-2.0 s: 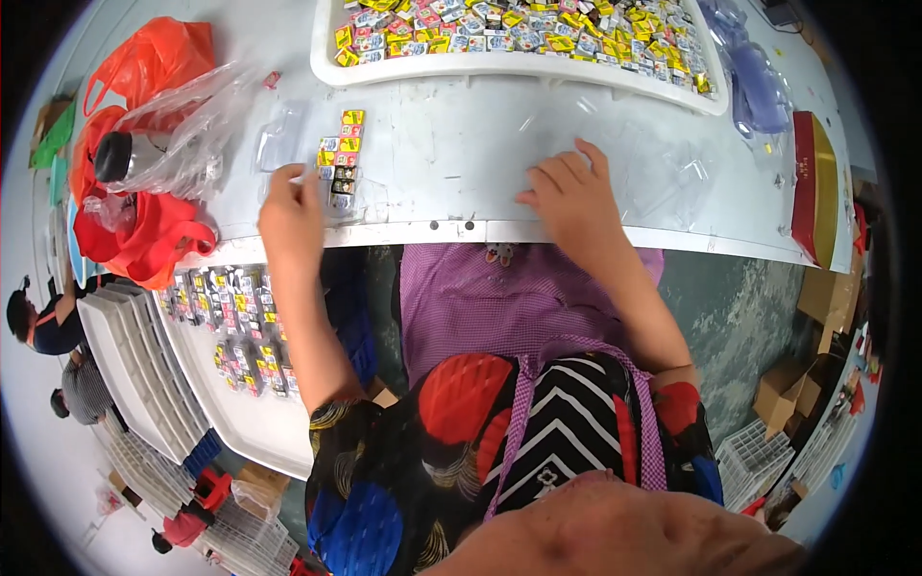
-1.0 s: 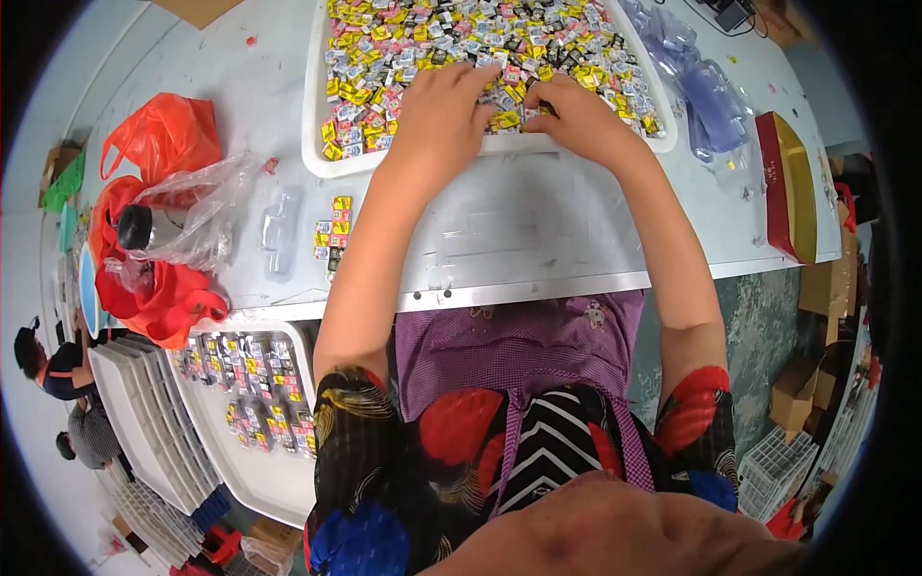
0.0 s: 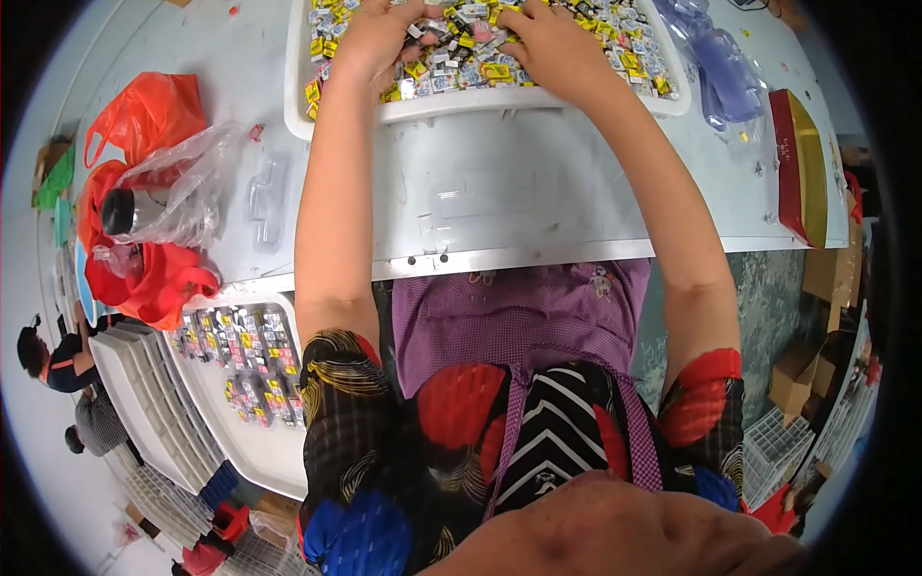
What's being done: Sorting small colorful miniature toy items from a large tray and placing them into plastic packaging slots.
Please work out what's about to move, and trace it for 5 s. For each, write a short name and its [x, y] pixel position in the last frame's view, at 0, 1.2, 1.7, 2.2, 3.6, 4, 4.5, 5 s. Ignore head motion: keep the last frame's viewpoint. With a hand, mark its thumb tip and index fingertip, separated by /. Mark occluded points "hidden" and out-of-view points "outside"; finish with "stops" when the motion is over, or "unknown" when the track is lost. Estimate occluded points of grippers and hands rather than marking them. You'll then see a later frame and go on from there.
yellow miniature box: hidden [536, 188] [521, 195] [523, 197] [535, 199] [535, 196] [545, 210] [545, 210]
left hand: outside [496, 191]/[493, 184] [499, 199]/[499, 180] [498, 211]/[502, 199] [512, 214]/[513, 201] [516, 217]/[517, 205] [518, 226]/[530, 214] [509, 214]/[510, 181]
right hand: [505, 36]/[493, 16] [539, 181]/[518, 169] [543, 186]/[531, 168] [556, 211]/[533, 193] [545, 210]/[551, 197] [546, 206]/[558, 202] [568, 190]/[563, 170] [539, 182]/[533, 180]

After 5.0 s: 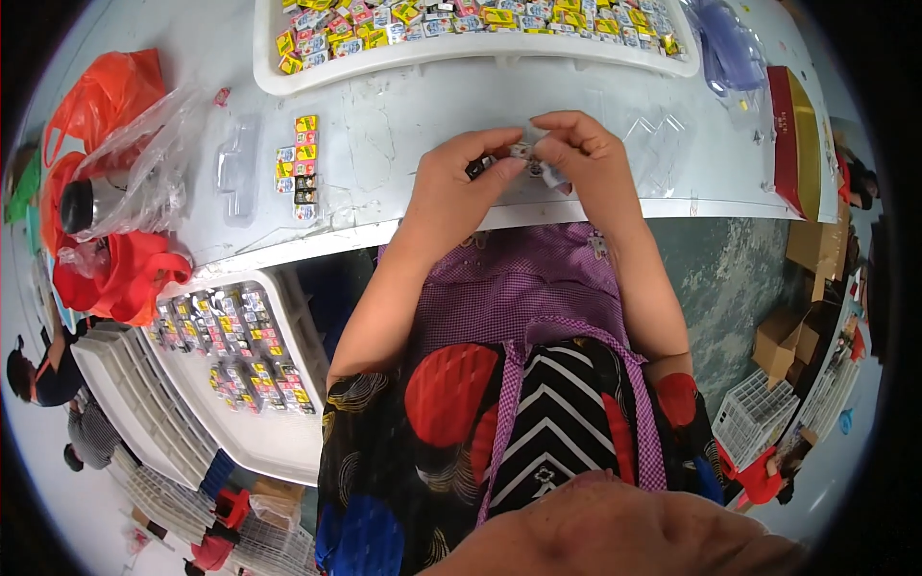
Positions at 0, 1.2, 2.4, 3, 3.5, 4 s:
pink miniature box: hidden outside [505, 177] [503, 172] stops
black miniature box: [477, 166] [448, 141] hidden hidden [434, 167] [466, 177]
left hand: [512, 168]/[513, 134] [429, 132]/[447, 110] [470, 156]/[468, 155] [483, 164]/[476, 159] [461, 166]/[457, 156] [416, 150]/[422, 131]
right hand: [544, 135]/[535, 134] [463, 2]/[470, 1] [514, 166]/[512, 165] [530, 180]/[522, 163] [536, 170]/[535, 153] [522, 167]/[517, 156]

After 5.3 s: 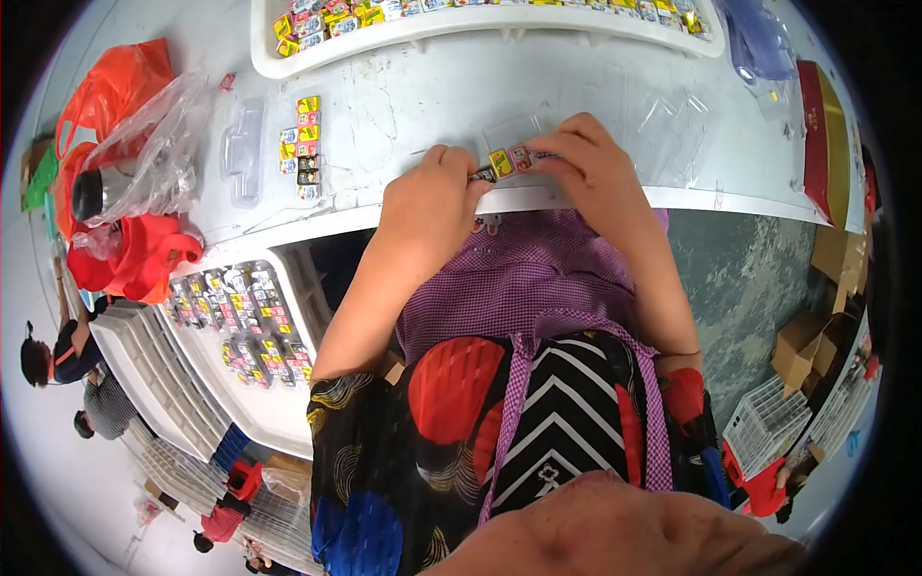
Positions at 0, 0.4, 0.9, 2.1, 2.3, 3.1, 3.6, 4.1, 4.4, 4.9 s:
left hand: [479, 185]/[465, 172] [479, 181]/[470, 157] [495, 192]/[476, 152] [471, 180]/[464, 165] [474, 179]/[467, 165] [459, 142]/[460, 93] [498, 132]/[520, 74] [482, 148]/[514, 102] [488, 158]/[504, 119] [509, 170]/[515, 132]
right hand: [543, 165]/[534, 145] [570, 147]/[560, 125] [564, 152]/[558, 131] [507, 191]/[490, 161] [504, 188]/[498, 160] [555, 123]/[550, 87] [536, 126]/[516, 98] [540, 132]/[525, 109] [564, 114]/[547, 87] [588, 101]/[575, 82]

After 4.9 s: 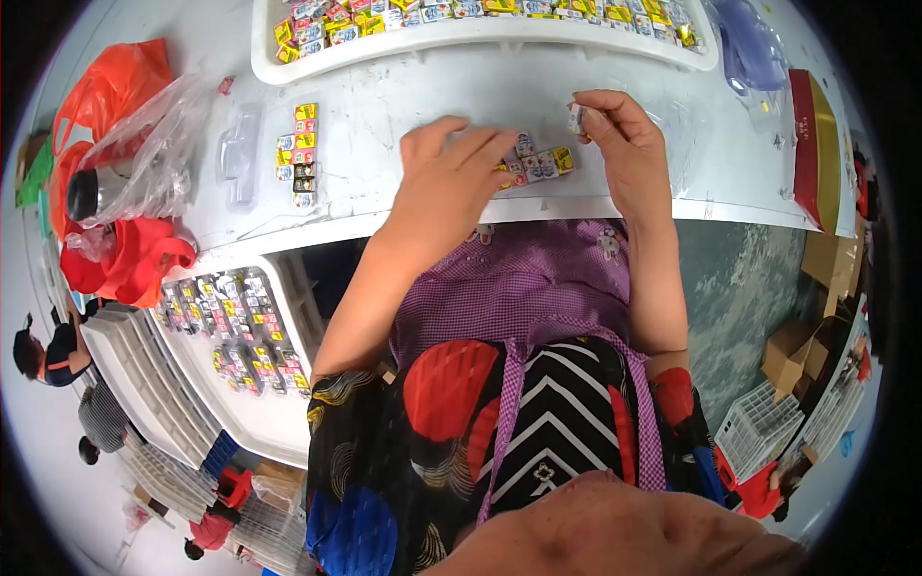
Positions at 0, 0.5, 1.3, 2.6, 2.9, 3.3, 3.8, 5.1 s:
clear plastic blister tray: [521, 164] [521, 164] [521, 164] [494, 165] [503, 160] [380, 137] [309, 146] [297, 150]
yellow miniature box: [562, 160] [562, 160] [562, 160] hidden [550, 157] [410, 93] [310, 105] [300, 107]
pink miniature box: [517, 171] [517, 171] [517, 171] [500, 173] [445, 157] [384, 142] [308, 149] hidden
yellow miniature box: [498, 175] [498, 175] [498, 175] [487, 179] [493, 175] [378, 156] [312, 162] hidden
black miniature box: hidden hidden hidden [470, 183] [421, 177] [369, 173] [312, 178] hidden
left hand: [501, 181]/[508, 144] [500, 198]/[506, 157] [487, 191]/[491, 148] [456, 148]/[456, 127] [479, 137]/[475, 137] [333, 136]/[331, 139] [271, 163]/[266, 168] [446, 126]/[487, 97]
right hand: [580, 114]/[567, 95] [682, 73]/[657, 55] outside [540, 175]/[521, 147] [535, 205]/[507, 179] [563, 191]/[547, 172] [563, 192]/[553, 174] [599, 163]/[598, 139]

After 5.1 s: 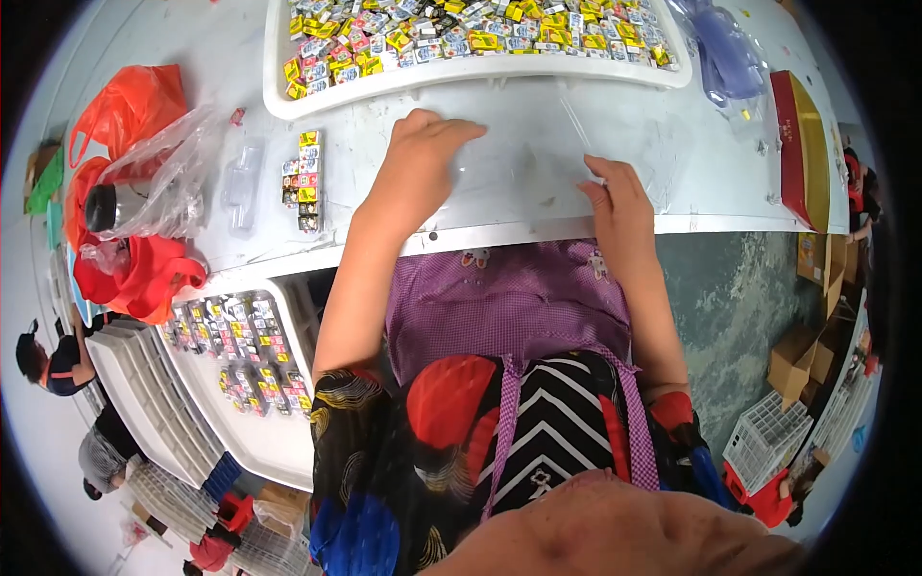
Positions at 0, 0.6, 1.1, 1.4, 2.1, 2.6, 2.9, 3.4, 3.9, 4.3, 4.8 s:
clear plastic blister tray: [483, 170] [477, 178] [472, 179] [472, 180] [465, 184] [465, 183] stops
black miniature box: hidden hidden hidden hidden hidden hidden hidden hidden [400, 27] [405, 19] [439, 93]
bunch of pink and yellow miniature boxes: hidden hidden hidden hidden hidden hidden hidden hidden outside outside [618, 4]
left hand: [439, 158]/[476, 129] [450, 170]/[458, 145] [449, 169]/[462, 146] [449, 167]/[462, 146] [450, 169]/[461, 146] [449, 167]/[457, 145] [427, 109]/[438, 79] [405, 24]/[410, 5] [417, 34]/[399, 15] [407, 28]/[403, 13] outside
right hand: [584, 186]/[582, 162] [514, 182]/[504, 164] [511, 181]/[509, 170] [527, 172]/[521, 158] [496, 178]/[485, 144] [497, 176]/[484, 144] [557, 67]/[559, 27] outside outside outside outside

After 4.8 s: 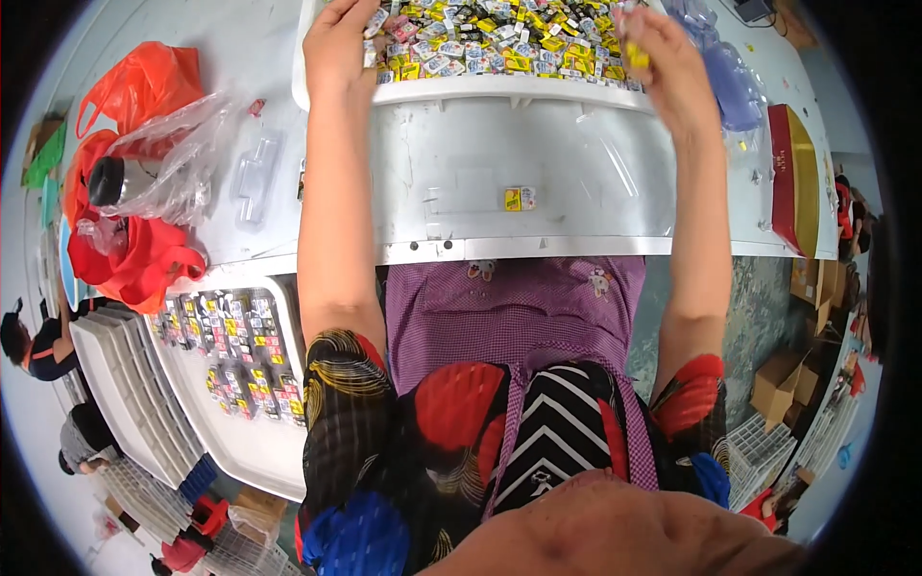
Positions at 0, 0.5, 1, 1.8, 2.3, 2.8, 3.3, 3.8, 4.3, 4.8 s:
black miniature box: [458, 108] [484, 194] stops
white and blue miniature box: hidden hidden hidden [412, 191] [419, 193] [426, 195] [432, 197] [460, 200] stops
yellow miniature box: hidden hidden hidden hidden [412, 211] [395, 208] [416, 230] [426, 212] [435, 194] [440, 200]
bunch of pink and yellow miniature boxes: [631, 36] [555, 164] [522, 199] [539, 187] stops
left hand: [350, 2]/outside [481, 192]/[479, 182] [483, 193]/[480, 190] [421, 144]/[434, 133] [425, 166]/[429, 150] [406, 172]/[412, 155] [429, 199]/[437, 188] [455, 196]/[455, 183] [428, 203]/[446, 174] [423, 232]/[444, 211]
right hand: [614, 21]/[606, 13] [555, 170]/[548, 149] [529, 208]/[519, 187] [538, 195]/[537, 168] stops

